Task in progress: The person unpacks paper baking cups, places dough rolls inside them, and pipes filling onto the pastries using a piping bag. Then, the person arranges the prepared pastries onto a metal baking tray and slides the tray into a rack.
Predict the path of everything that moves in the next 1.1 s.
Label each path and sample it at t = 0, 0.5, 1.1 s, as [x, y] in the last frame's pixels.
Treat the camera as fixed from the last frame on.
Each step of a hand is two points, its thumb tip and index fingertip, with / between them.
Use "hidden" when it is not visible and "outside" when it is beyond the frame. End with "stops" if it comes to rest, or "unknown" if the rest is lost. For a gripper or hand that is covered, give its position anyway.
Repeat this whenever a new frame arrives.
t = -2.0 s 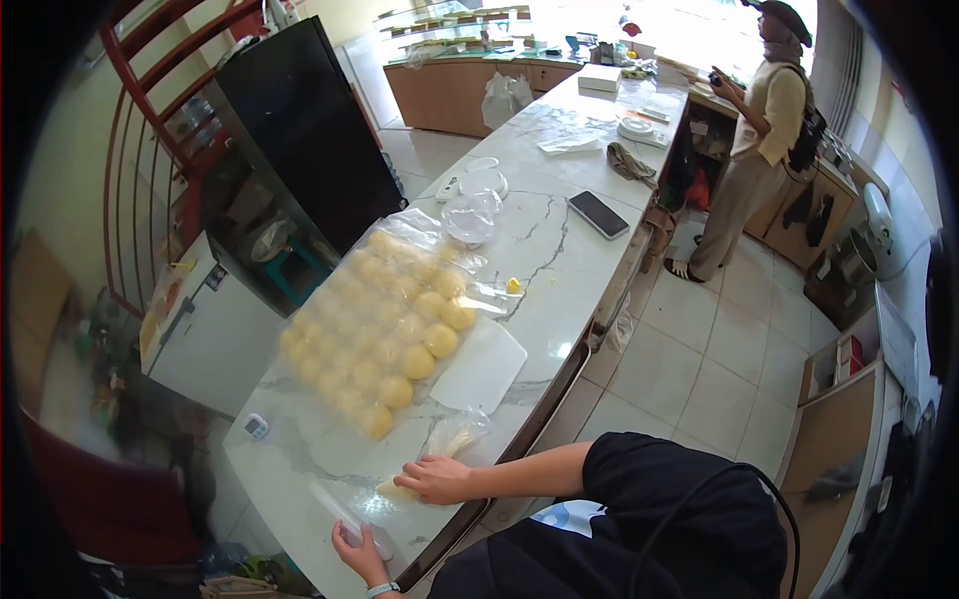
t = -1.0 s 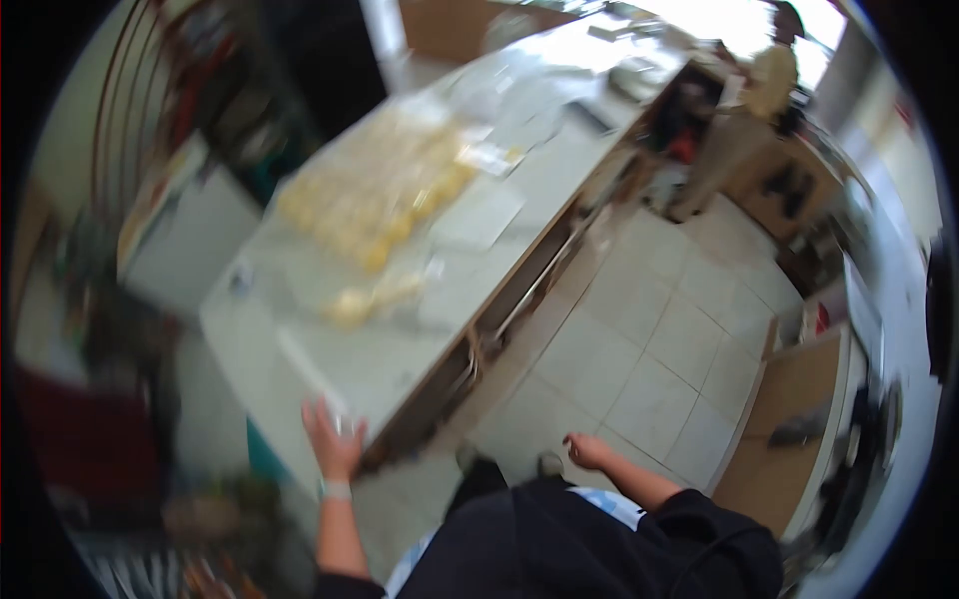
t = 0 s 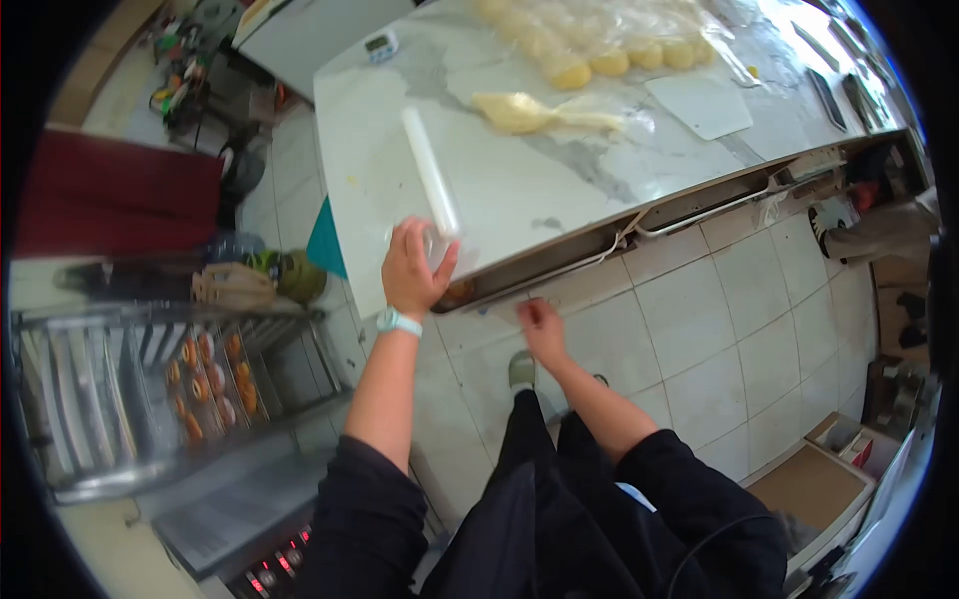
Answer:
right hand: [518, 309]/[523, 302] [451, 294]/[462, 269] [447, 301]/[462, 265]

